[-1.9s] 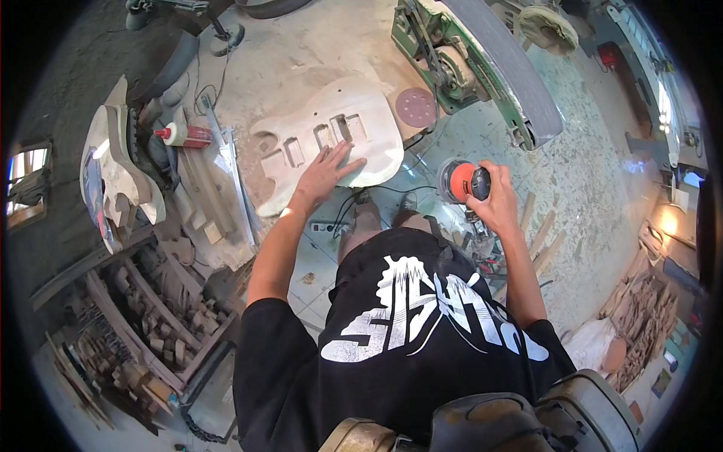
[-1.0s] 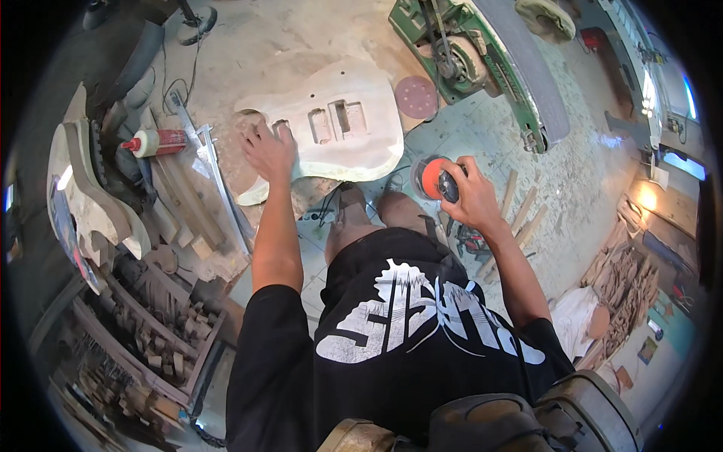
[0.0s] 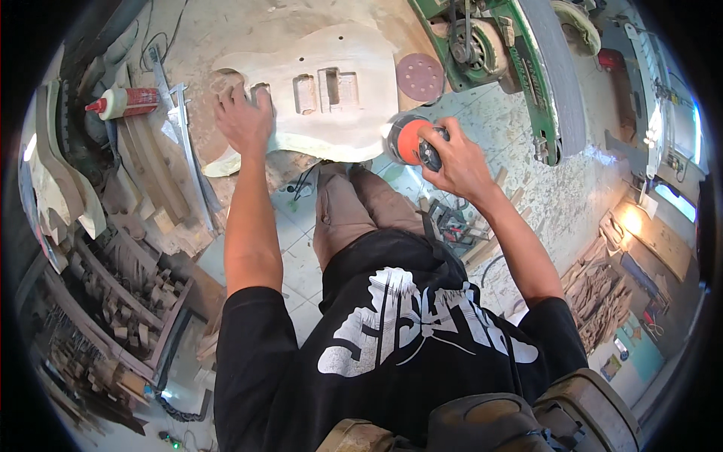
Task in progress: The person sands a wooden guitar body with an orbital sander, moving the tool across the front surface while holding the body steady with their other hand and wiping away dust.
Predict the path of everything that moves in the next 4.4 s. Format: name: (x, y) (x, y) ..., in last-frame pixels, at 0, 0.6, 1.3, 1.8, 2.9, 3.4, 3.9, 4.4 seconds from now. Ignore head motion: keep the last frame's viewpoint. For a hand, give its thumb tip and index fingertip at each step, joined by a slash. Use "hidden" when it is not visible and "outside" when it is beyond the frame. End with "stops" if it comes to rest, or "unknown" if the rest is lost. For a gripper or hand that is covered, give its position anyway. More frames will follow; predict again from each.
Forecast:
orange and black orbital sander: (415, 142) (421, 148) (422, 145) (419, 141) (359, 147) (391, 142) (434, 146) (403, 145)
left hand: (262, 89)/(239, 82) (262, 88)/(238, 80) (264, 88)/(240, 80) (264, 87)/(239, 80) (265, 85)/(241, 78) (266, 82)/(243, 77) (265, 98)/(248, 105) (283, 139)/(274, 158)
right hand: (429, 166)/(422, 133) (431, 165)/(422, 133) (434, 165)/(426, 133) (432, 162)/(424, 130) (375, 178)/(355, 151) (409, 165)/(396, 134) (447, 161)/(447, 125) (422, 164)/(415, 126)

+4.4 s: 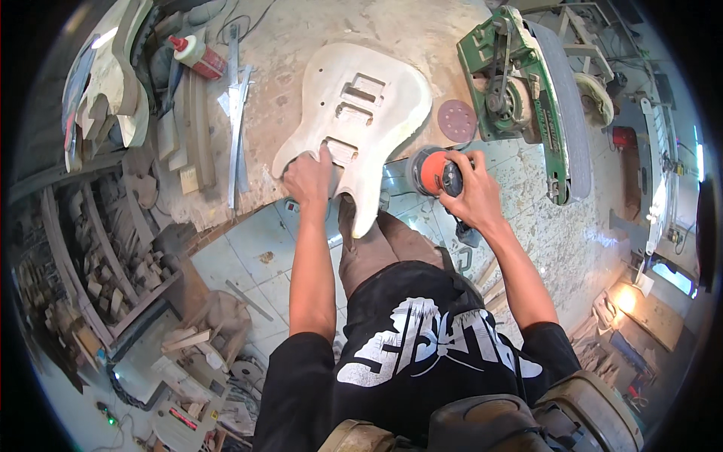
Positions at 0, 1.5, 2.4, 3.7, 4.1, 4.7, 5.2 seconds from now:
orange and black orbital sander: (435, 172) (421, 159) (398, 154) (380, 175) (415, 197) (398, 192) (406, 181)
left hand: (326, 146)/(311, 164) (318, 119)/(293, 111) stops
right hand: (448, 192)/(449, 156) (431, 174)/(427, 141) (415, 172)/(406, 137) (399, 199)/(386, 165) (430, 223)/(418, 192) (418, 216)/(407, 185) (422, 200)/(410, 168)

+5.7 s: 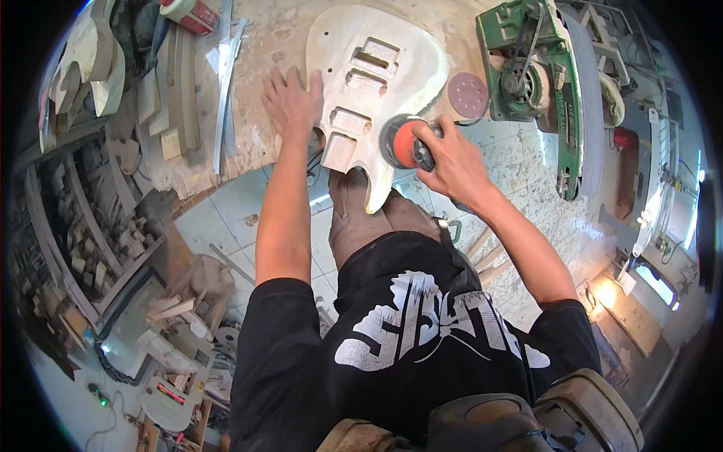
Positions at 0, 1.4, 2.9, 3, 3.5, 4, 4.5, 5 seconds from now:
orange and black orbital sander: (409, 144) (410, 117) (440, 110) (447, 113) (448, 96) (448, 98) (442, 97) (440, 88)
right hand: (424, 167)/(416, 131) (428, 142)/(421, 105) (453, 121)/(454, 86) (457, 123)/(462, 91) (458, 111)/(462, 77) (460, 112)/(461, 77) (454, 113)/(456, 79) (454, 103)/(455, 67)

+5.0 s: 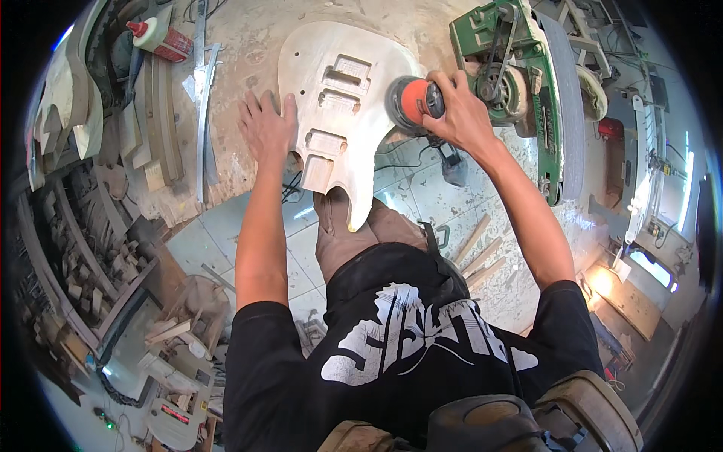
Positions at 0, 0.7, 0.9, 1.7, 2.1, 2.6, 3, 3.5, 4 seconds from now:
orange and black orbital sander: (415, 102) (423, 76) (390, 103) (402, 65) (385, 123) (402, 63) (380, 118) (406, 61) (412, 77)
right hand: (429, 116)/(430, 79) (434, 85)/(440, 49) (405, 115)/(403, 79) (418, 73)/(411, 36) (404, 149)/(382, 117) (416, 70)/(408, 34) (392, 142)/(376, 108) (419, 68)/(410, 34) (421, 88)/(420, 53)

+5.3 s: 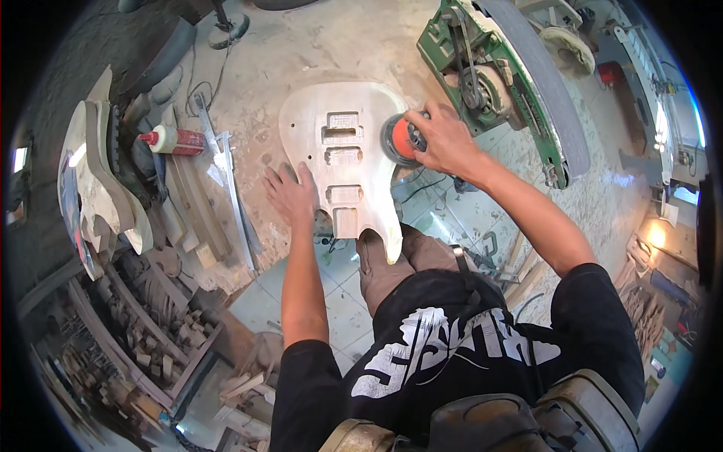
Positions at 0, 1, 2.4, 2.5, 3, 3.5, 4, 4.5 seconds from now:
orange and black orbital sander: (406, 138) (416, 155) (417, 120) (423, 115) (414, 129) (408, 126) (407, 111) (415, 94)
right hand: (423, 148)/(412, 118) (426, 163)/(416, 133) (426, 125)/(424, 93) (430, 118)/(431, 87) (427, 134)/(425, 101) (422, 132)/(417, 97) (419, 111)/(411, 80) (420, 94)/(416, 62)

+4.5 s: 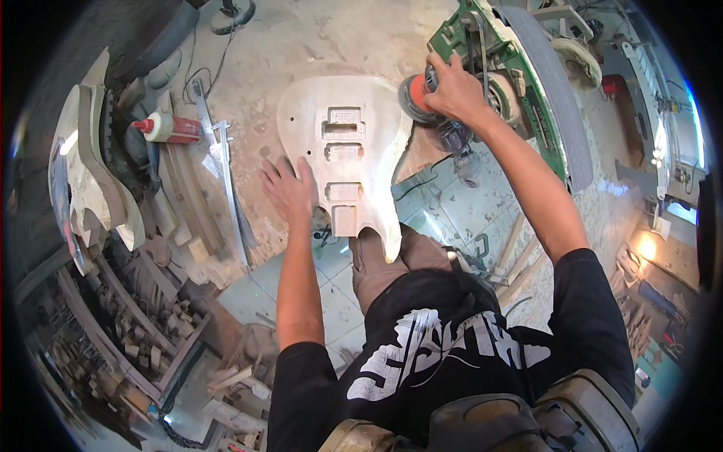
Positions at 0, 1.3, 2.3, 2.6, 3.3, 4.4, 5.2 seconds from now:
orange and black orbital sander: (423, 94) (389, 118) (470, 244) (468, 258) (421, 254) (407, 231) (409, 240)
left hand: (301, 161)/(277, 158) (301, 159)/(278, 157) (312, 186)/(289, 171) (308, 196)/(287, 177) (311, 158)/(283, 148) stops
right hand: (427, 95)/(427, 62) (405, 121)/(392, 89) (473, 254)/(493, 228) (470, 269)/(493, 242) (430, 273)/(436, 241) (416, 255)/(417, 225) (417, 264)/(420, 238)

